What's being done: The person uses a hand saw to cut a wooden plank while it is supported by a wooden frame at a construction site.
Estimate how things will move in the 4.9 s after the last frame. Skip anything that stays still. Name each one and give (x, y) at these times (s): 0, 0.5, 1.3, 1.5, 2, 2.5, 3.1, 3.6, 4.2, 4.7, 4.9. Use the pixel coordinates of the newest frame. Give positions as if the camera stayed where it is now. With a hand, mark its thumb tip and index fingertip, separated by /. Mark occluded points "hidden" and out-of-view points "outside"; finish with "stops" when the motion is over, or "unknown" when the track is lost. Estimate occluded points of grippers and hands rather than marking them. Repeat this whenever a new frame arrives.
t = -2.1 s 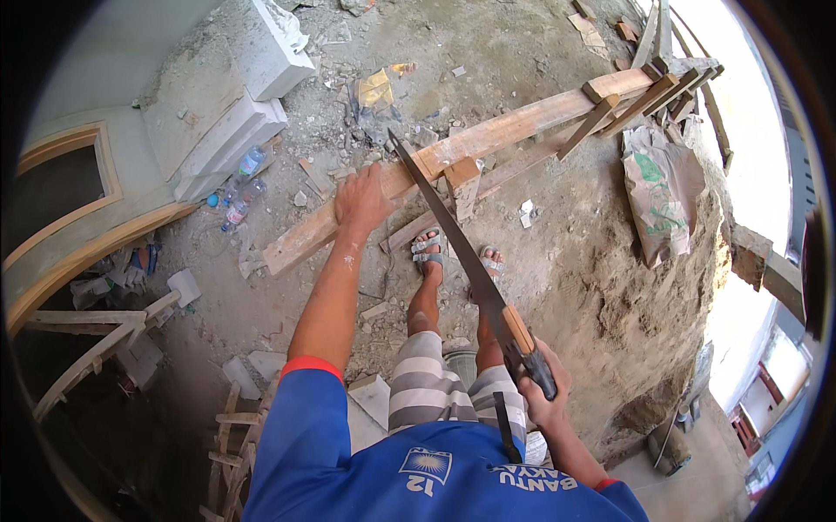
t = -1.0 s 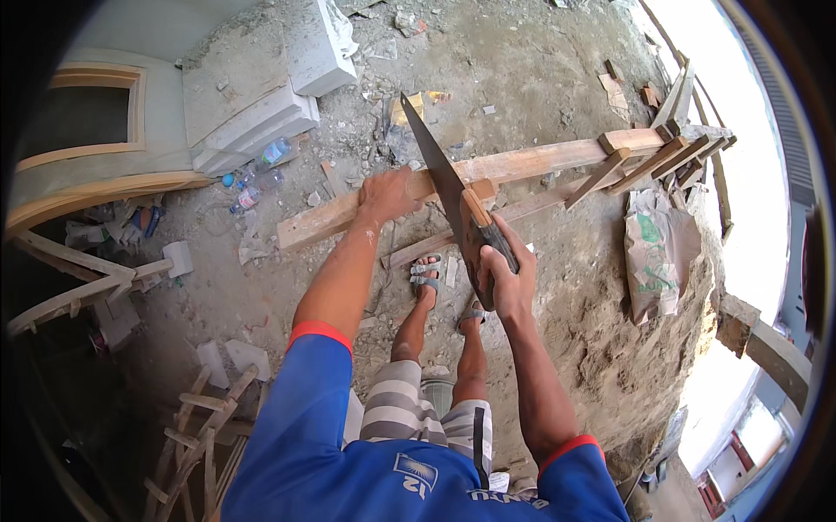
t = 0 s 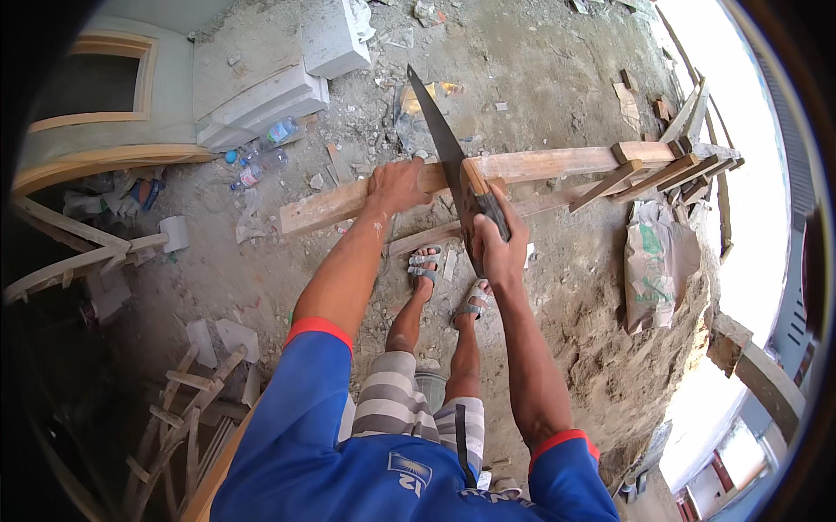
hand saw with wooden and black handle: (458, 176) (457, 174) (475, 291) (456, 177) (452, 171) (450, 178) (448, 166) (450, 161) (444, 176) (448, 164) (472, 282)
left hand: (428, 200)/(415, 171) (430, 199)/(417, 171) (407, 201)/(394, 175) (425, 198)/(413, 171) (424, 198)/(410, 171) (422, 197)/(410, 172) (423, 200)/(412, 174) (424, 196)/(414, 172) (417, 210)/(407, 183) (424, 199)/(413, 172) (406, 200)/(397, 178)
right hand: (481, 220)/(491, 192) (477, 230)/(490, 199) (509, 399)/(522, 357) (480, 249)/(494, 217) (478, 244)/(490, 212) (477, 260)/(492, 227) (462, 209)/(475, 178) (469, 203)/(475, 180) (467, 228)/(479, 197) (471, 223)/(484, 191) (505, 393)/(520, 347)

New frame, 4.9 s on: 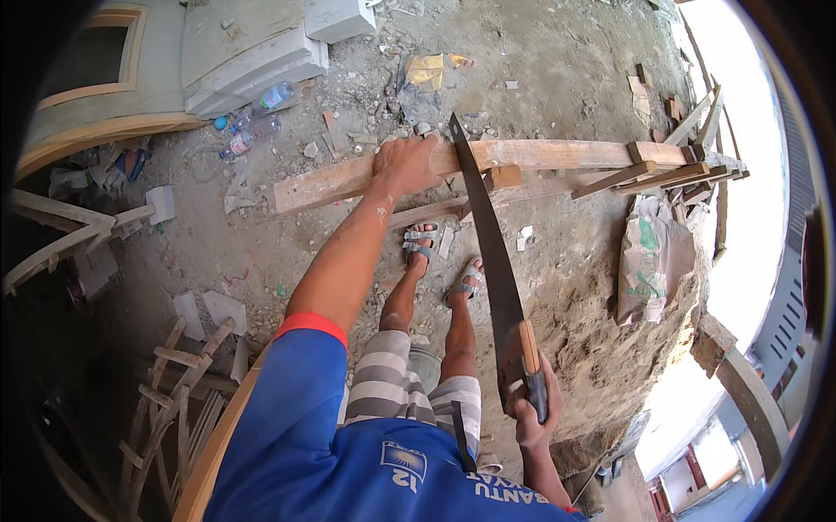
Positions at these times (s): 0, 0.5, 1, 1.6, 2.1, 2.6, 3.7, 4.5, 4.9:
hand saw with wooden and black handle: (500, 278) (496, 266) (496, 258) (501, 272) (502, 274) (497, 247) (502, 272) (486, 156) (487, 159)
left hand: (434, 177)/(425, 152) (433, 179)/(422, 152) (434, 181)/(424, 153) (440, 178)/(430, 153) (441, 177)/(431, 150) (438, 179)/(430, 154) (437, 178)/(428, 150) (446, 171)/(436, 138) (445, 174)/(437, 139)
right hand: (522, 397)/(539, 350) (518, 385)/(534, 339) (518, 376)/(535, 332) (522, 403)/(540, 357) (521, 393)/(542, 346) (518, 379)/(535, 334) (525, 386)/(539, 342) (502, 232)/(519, 192) (496, 231)/(518, 192)

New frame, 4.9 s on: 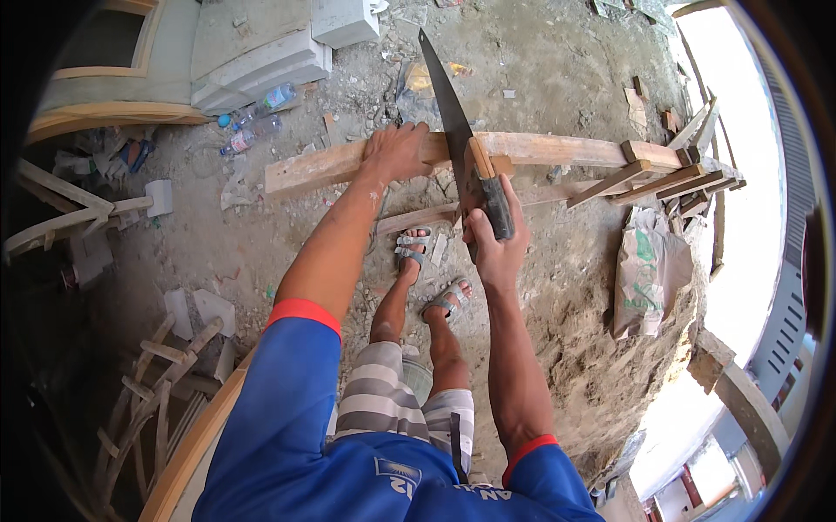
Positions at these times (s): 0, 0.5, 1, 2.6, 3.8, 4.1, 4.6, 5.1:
hand saw with wooden and black handle: (464, 146) (470, 177) (474, 214) (469, 210) (468, 133) (475, 249) (478, 252) (482, 271)
right hand: (474, 216)/(496, 180) (498, 265)/(501, 257) (490, 306)/(497, 274) (488, 302)/(491, 274) (484, 199)/(487, 193) (499, 356)/(508, 316) (500, 357)/(509, 318) (500, 387)/(509, 348)

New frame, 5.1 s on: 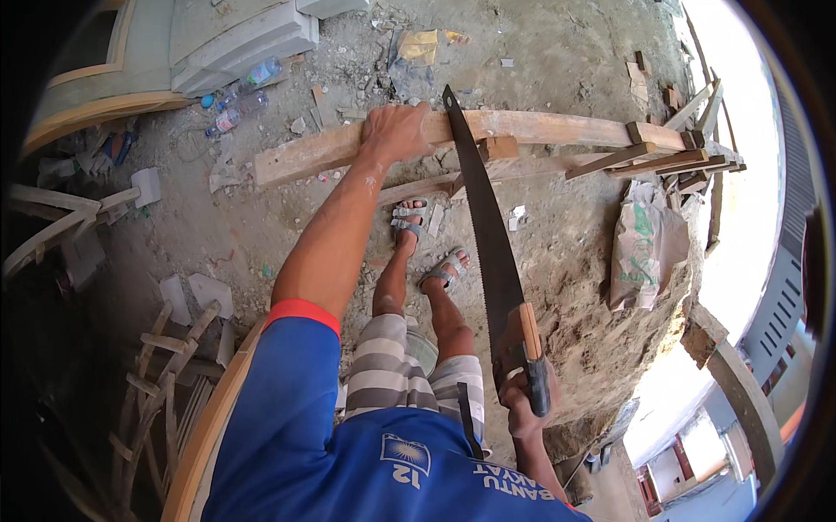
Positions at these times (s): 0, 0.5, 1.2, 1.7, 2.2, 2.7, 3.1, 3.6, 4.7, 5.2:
hand saw with wooden and black handle: (495, 256) (490, 240) (483, 163) (486, 210) (485, 240) (493, 255) (489, 215) (470, 160) (498, 251) (499, 256)
right hand: (512, 374)/(521, 334) (510, 356)/(522, 311) (500, 264)/(505, 243) (501, 319)/(511, 289) (505, 353)/(514, 323) (505, 369)/(515, 330) (502, 323)/(506, 288) (478, 257)/(499, 224) (521, 342)/(535, 299) (520, 365)/(533, 323)

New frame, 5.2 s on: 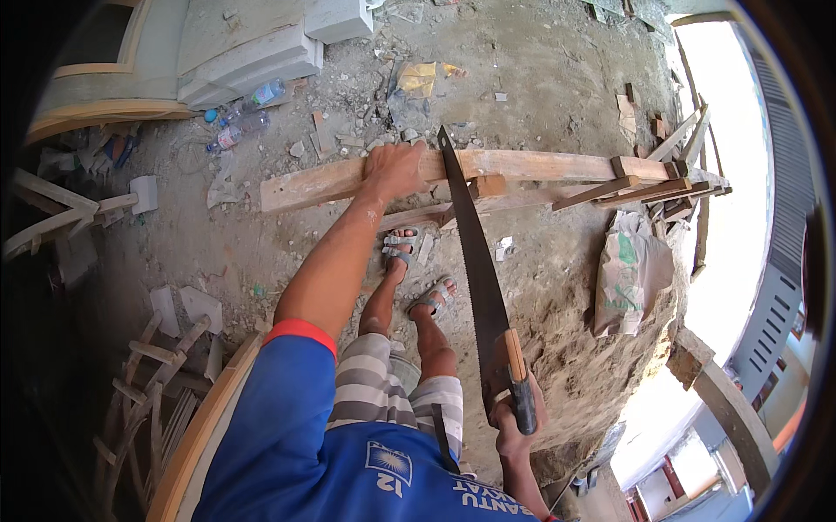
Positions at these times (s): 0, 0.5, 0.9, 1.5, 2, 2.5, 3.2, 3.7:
hand saw with wooden and black handle: (485, 287) (484, 277) (467, 183) (470, 231) (464, 206) (466, 194) (478, 274) (466, 168)
right hand: (503, 386)/(515, 348) (500, 381)/(511, 347) (493, 265)/(503, 232) (495, 325)/(506, 288) (486, 297)/(499, 261) (486, 276)/(496, 242) (492, 377)/(506, 336) (482, 257)/(492, 226)

